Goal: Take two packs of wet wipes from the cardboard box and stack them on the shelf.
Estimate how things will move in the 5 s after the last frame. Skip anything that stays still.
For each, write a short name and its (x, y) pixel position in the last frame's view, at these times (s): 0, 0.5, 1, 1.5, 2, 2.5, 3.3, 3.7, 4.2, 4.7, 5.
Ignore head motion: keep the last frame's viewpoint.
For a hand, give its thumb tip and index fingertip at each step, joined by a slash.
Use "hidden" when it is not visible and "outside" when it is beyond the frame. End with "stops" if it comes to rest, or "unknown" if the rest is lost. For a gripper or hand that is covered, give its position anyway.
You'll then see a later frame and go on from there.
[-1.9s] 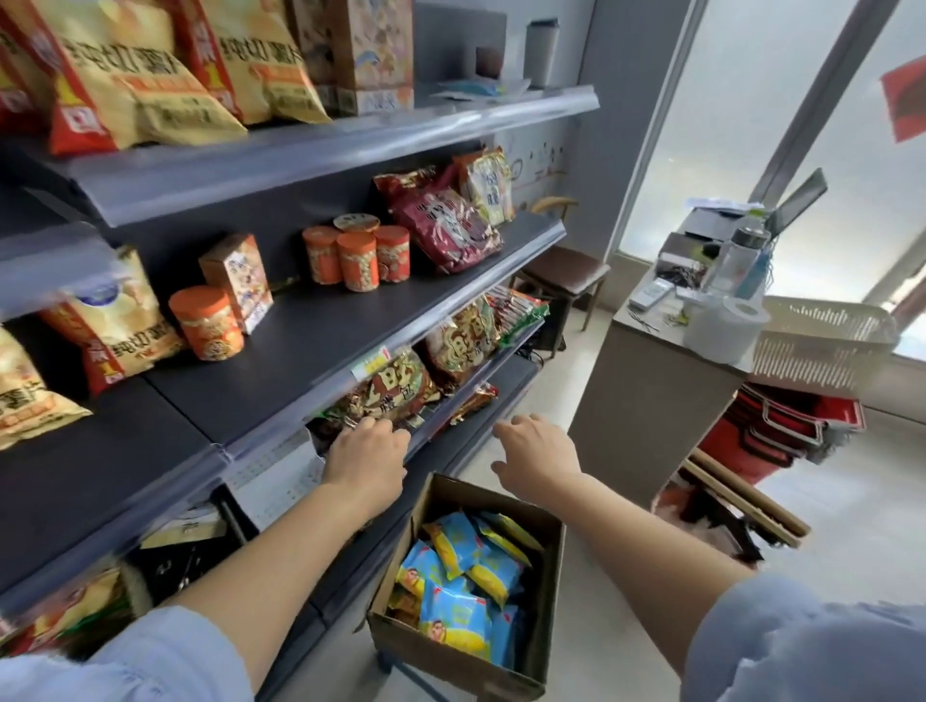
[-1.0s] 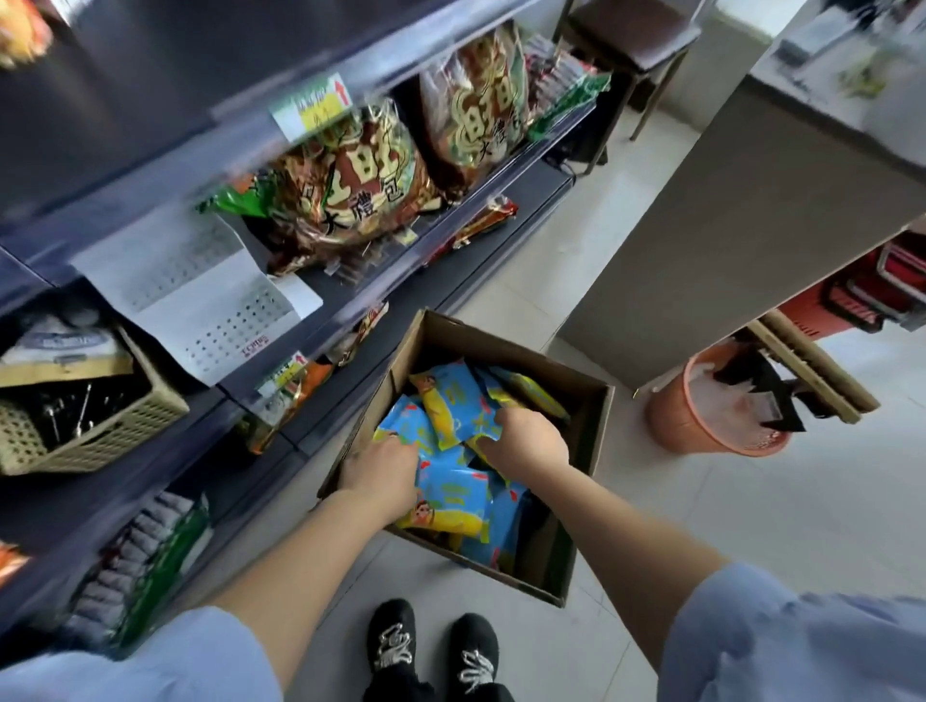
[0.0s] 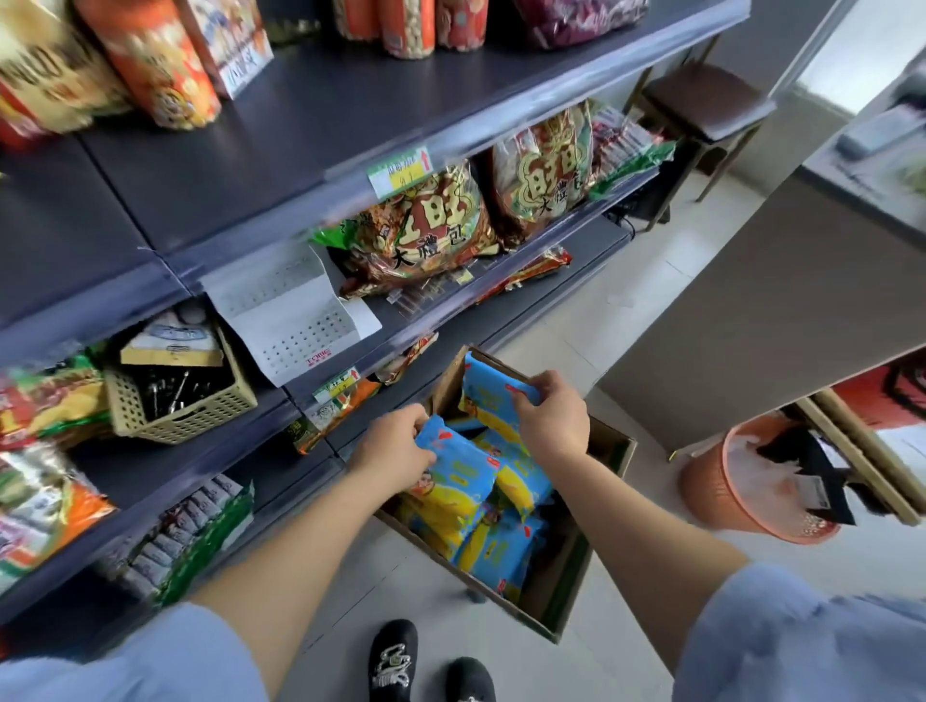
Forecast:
blue and yellow wet wipes pack: (451, 470) (304, 383) hidden hidden hidden hidden hidden hidden hidden hidden hidden
blue and yellow wet wipes pack: (499, 398) (434, 283) outside hidden hidden hidden hidden hidden hidden hidden hidden
left hand: (434, 450)/(426, 435) (262, 362)/(245, 330) unknown
right hand: (517, 386)/(528, 385) (454, 234)/(461, 225) outside unknown

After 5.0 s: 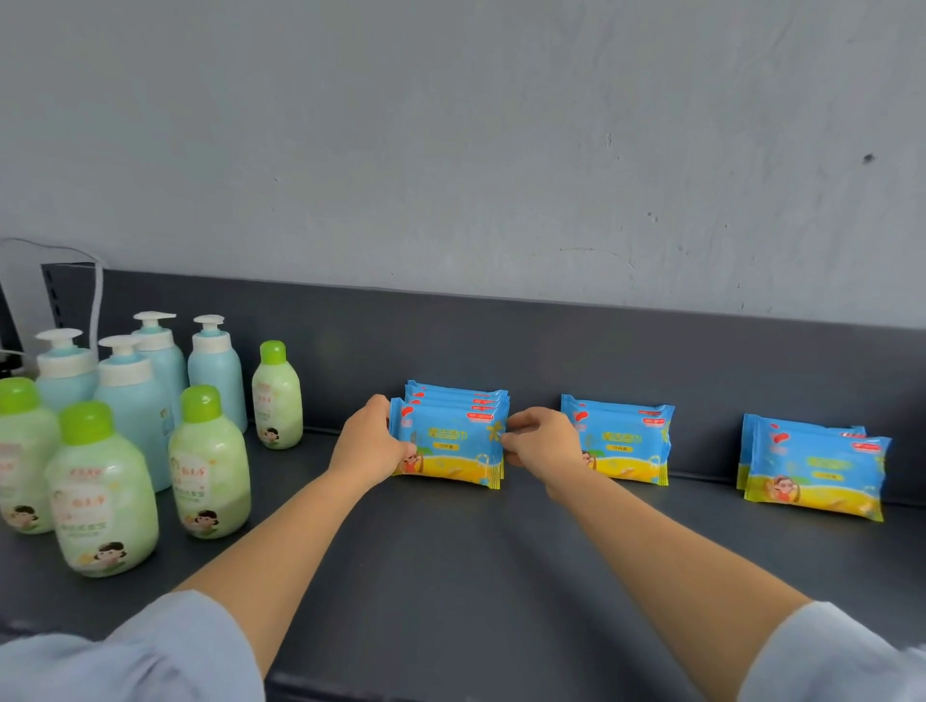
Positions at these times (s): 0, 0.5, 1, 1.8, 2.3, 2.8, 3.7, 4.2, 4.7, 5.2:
left hand: (413, 443)/(395, 418) (419, 460)/(393, 407) (420, 456)/(395, 372) (677, 518)/(675, 467) outside unknown
right hand: (501, 436)/(507, 425) (495, 451)/(507, 428) (506, 453)/(520, 422) (820, 573)/(840, 527) unknown

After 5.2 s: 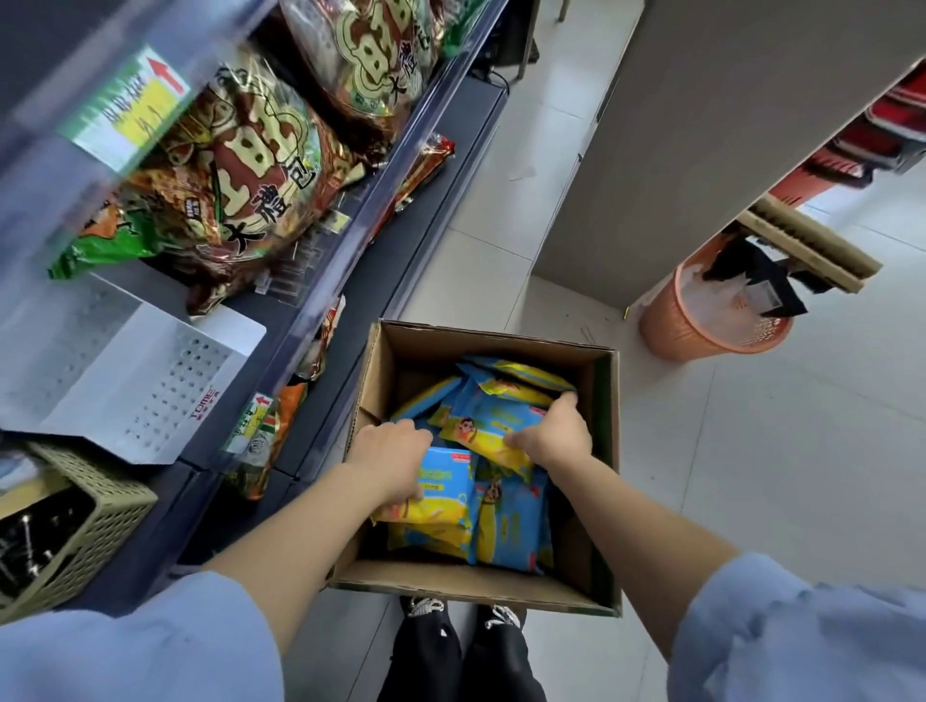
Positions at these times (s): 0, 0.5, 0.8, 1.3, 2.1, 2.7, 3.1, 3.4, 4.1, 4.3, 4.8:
blue and yellow wet wipes pack: (428, 485) (412, 511) (339, 513) outside hidden hidden hidden hidden hidden hidden hidden
blue and yellow wet wipes pack: (488, 424) (511, 420) (477, 417) (89, 552) hidden hidden hidden hidden hidden hidden hidden
left hand: (425, 491)/(420, 446) (399, 493)/(414, 445) (321, 510)/(296, 463) outside unknown
right hand: (505, 433)/(564, 399) (537, 399)/(539, 370) (507, 369)/(509, 319) (101, 426)/(65, 309) unknown

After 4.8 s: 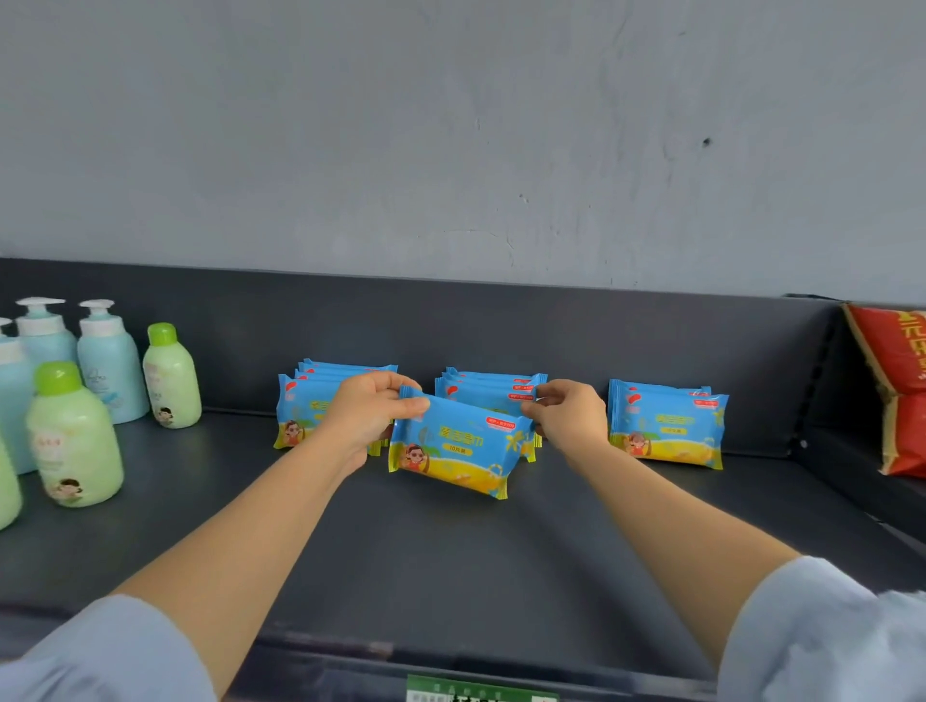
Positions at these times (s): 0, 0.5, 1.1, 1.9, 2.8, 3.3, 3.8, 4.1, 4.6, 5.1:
blue and yellow wet wipes pack: (457, 444) (475, 437) (498, 427) stops
left hand: (424, 405)/(422, 392) (442, 407)/(439, 393) (464, 394)/(458, 385) (461, 433)/(444, 370) (447, 450)/(430, 404) (429, 447)/(420, 395) (469, 464)/(461, 430) (541, 495)/(527, 470) (789, 665)/(770, 580) outside
right hand: (522, 403)/(536, 390) (536, 408)/(541, 390) (566, 410)/(554, 404) (538, 426)/(544, 414) (525, 464)/(534, 439) (528, 468)/(536, 442) (593, 474)/(595, 452) (686, 517)/(689, 486) outside unknown

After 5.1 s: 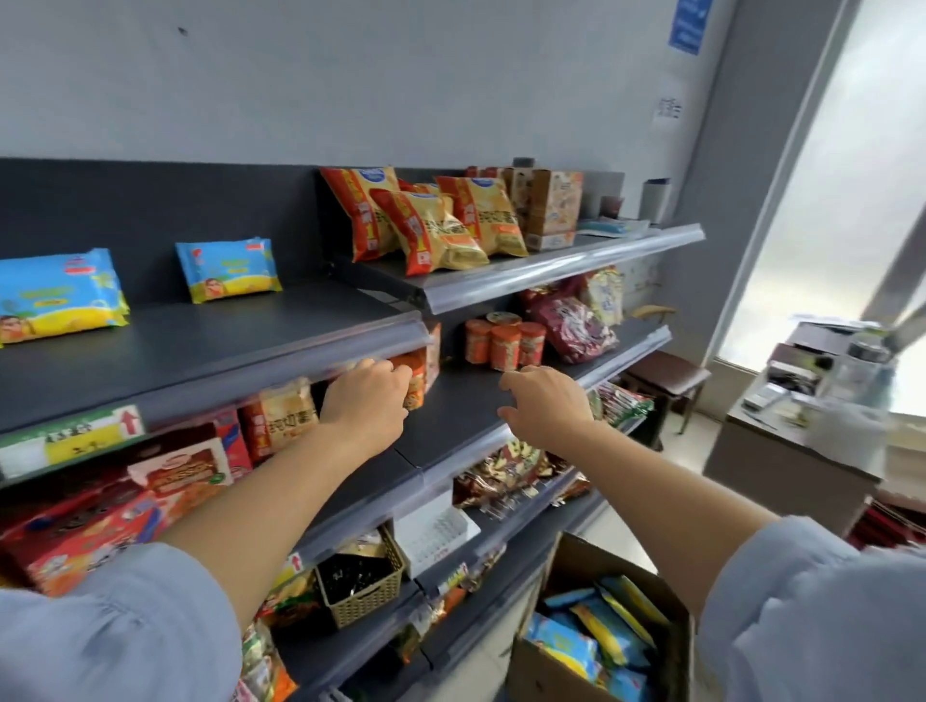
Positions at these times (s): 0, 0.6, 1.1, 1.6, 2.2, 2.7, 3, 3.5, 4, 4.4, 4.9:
blue and yellow wet wipes pack: (564, 646) (564, 646) (564, 646) (564, 646) (564, 646) (579, 625) (576, 600) (580, 537) (525, 453) (461, 399) (346, 347)
blue and yellow wet wipes pack: (608, 631) (608, 631) (608, 631) (608, 631) (608, 631) (605, 633) (618, 611) (609, 531) (558, 438) (508, 377) (421, 324)
left hand: (406, 400)/(402, 376) (561, 489)/(559, 474) (581, 545)/(582, 534) (563, 606)/(569, 606) (552, 636)/(560, 623) (569, 618)/(570, 609) (569, 599)/(569, 579) (569, 534)/(564, 518) (505, 444)/(501, 437) (432, 385)/(427, 374) (305, 322)/(295, 315)
right hand: (498, 403)/(504, 385) (634, 492)/(635, 480) (643, 551)/(646, 547) (622, 629)/(626, 624) (585, 690)/(601, 664) (622, 637)/(628, 634) (635, 595)/(638, 592) (636, 512)/(633, 506) (589, 418)/(586, 411) (536, 355)/(535, 346) (446, 297)/(449, 291)

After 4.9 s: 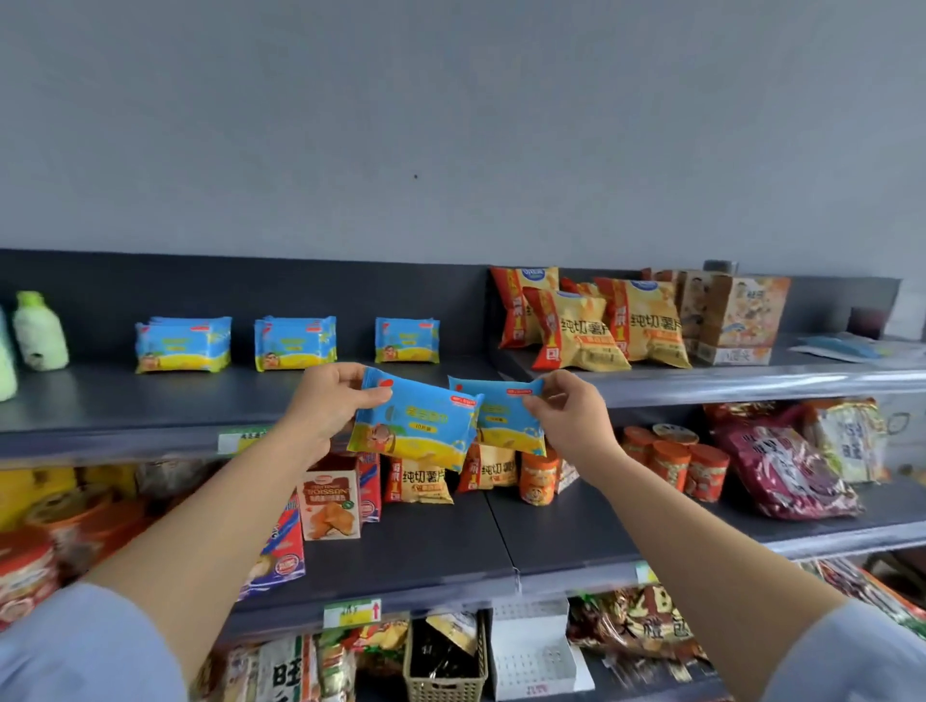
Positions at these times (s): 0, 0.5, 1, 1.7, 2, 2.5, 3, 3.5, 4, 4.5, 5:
blue and yellow wet wipes pack: (414, 420) (353, 377) (362, 360) (378, 348) (379, 345) (387, 347) (406, 346) stops
blue and yellow wet wipes pack: (502, 414) (444, 371) (428, 351) (414, 340) (410, 336) (407, 330) (407, 321) stops
left hand: (392, 391)/(387, 384) (329, 355)/(325, 348) (339, 343)/(335, 337) (359, 334)/(357, 329) (361, 328)/(359, 325) (368, 334)/(367, 329) (388, 335)/(384, 329) (395, 349)/(379, 329) (397, 355)/(379, 329) (384, 358)/(370, 336) (398, 364)/(389, 345)
right hand: (527, 393)/(532, 389) (468, 348)/(475, 344) (447, 332)/(456, 327) (432, 333)/(437, 326) (428, 338)/(435, 326) (427, 333)/(438, 326) (444, 324)/(441, 337) (432, 335)/(441, 335) (430, 344)/(441, 334) (437, 347)/(451, 332) (452, 358)/(461, 345)

